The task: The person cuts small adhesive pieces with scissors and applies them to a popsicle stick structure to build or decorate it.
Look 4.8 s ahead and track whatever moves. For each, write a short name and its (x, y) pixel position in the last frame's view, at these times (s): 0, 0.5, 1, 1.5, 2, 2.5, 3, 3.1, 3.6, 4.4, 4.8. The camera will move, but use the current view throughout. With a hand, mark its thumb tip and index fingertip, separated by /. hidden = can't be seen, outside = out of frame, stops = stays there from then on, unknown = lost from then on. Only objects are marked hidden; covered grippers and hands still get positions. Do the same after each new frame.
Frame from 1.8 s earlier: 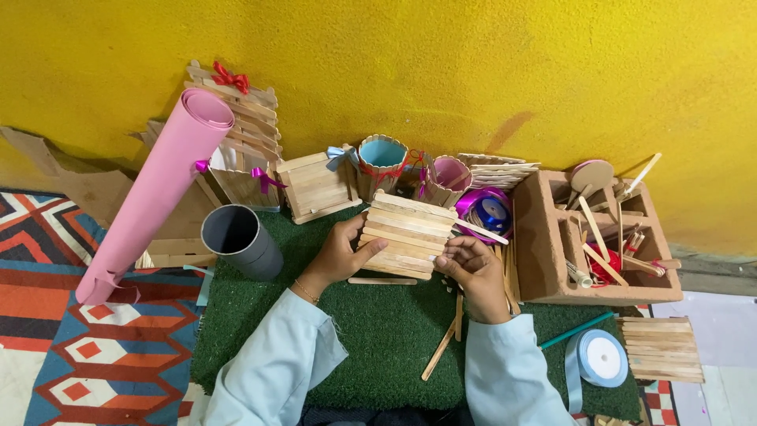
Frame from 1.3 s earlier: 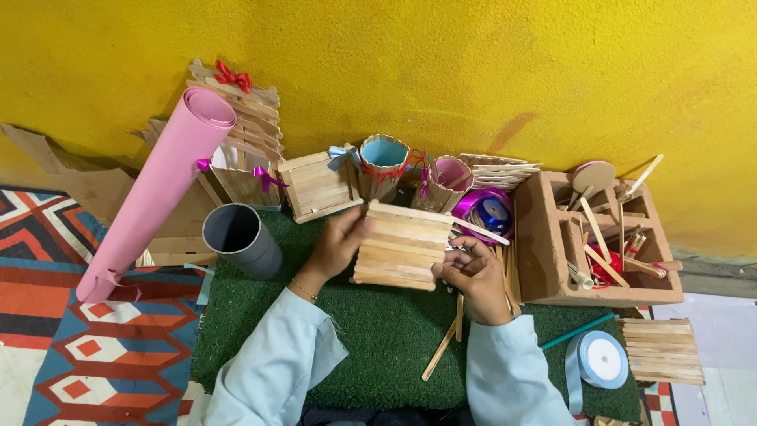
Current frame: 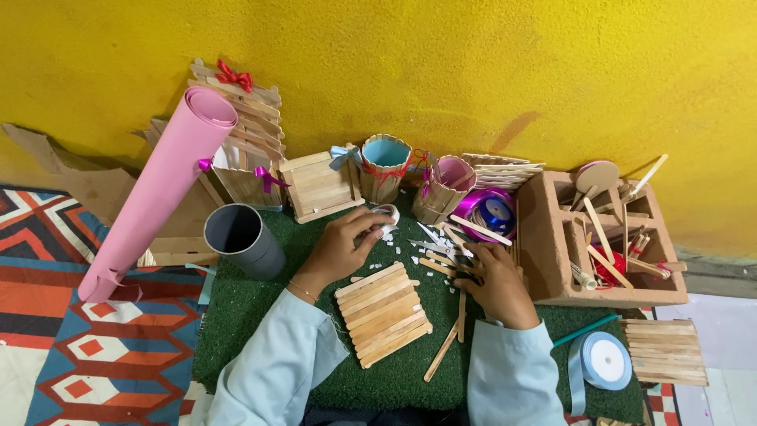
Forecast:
metal scissors: (450, 252) (449, 259) (444, 248) (416, 244) (417, 247) (418, 248) (418, 248) (418, 248) (416, 247) stops
right hand: (459, 285)/(464, 247) (471, 287)/(465, 259) (440, 282)/(444, 242) (411, 284)/(422, 242) (412, 285)/(423, 246) (415, 281)/(425, 245) (419, 278)/(425, 244) (418, 279)/(425, 244) (421, 276)/(424, 244) (429, 274)/(427, 243) (423, 278)/(424, 240)

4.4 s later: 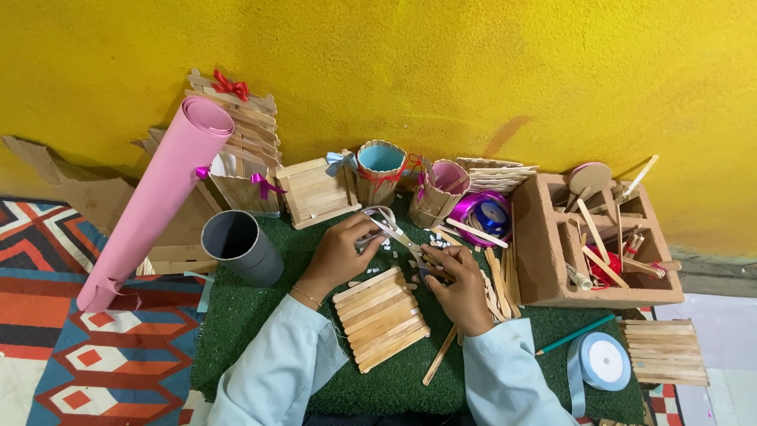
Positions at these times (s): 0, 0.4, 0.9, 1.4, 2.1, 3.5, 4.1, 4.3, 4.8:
metal scissors: (413, 248) (409, 248) (408, 249) (409, 252) (409, 250) (428, 252) (418, 247) stops
left hand: (381, 239)/(381, 234) (383, 241)/(390, 232) (386, 239)/(390, 235) (385, 242)/(392, 236) (387, 234)/(372, 195) (375, 225)/(355, 192) (403, 257)/(403, 227) (402, 257)/(402, 227) (401, 253)/(403, 220)
right hand: (426, 279)/(424, 247) (420, 283)/(420, 245) (420, 286)/(421, 246) (417, 286)/(425, 243) (420, 284)/(425, 243) (441, 287)/(443, 250) (411, 266)/(411, 257) (404, 267)/(406, 262) (404, 262)/(407, 263)

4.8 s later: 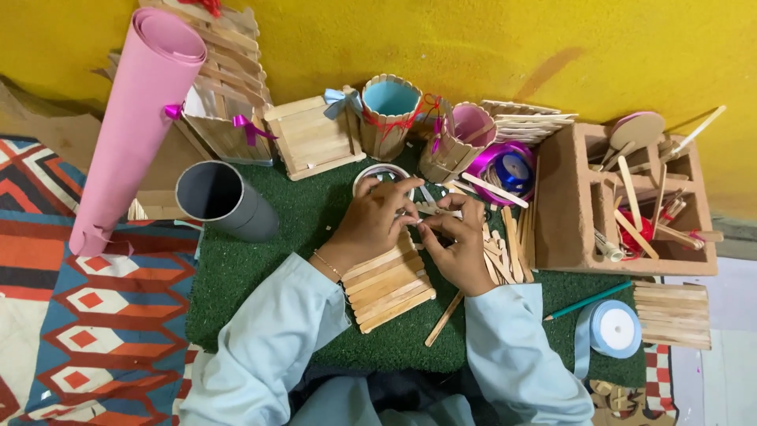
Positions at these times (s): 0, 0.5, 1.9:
popsicle stick panel: (386, 282) (386, 282) (442, 193)
left hand: (417, 216)/(422, 179) (396, 200)/(401, 156) (402, 214)/(409, 209)
right hand: (419, 225)/(422, 227) (409, 262)/(413, 224) (415, 241)/(414, 230)

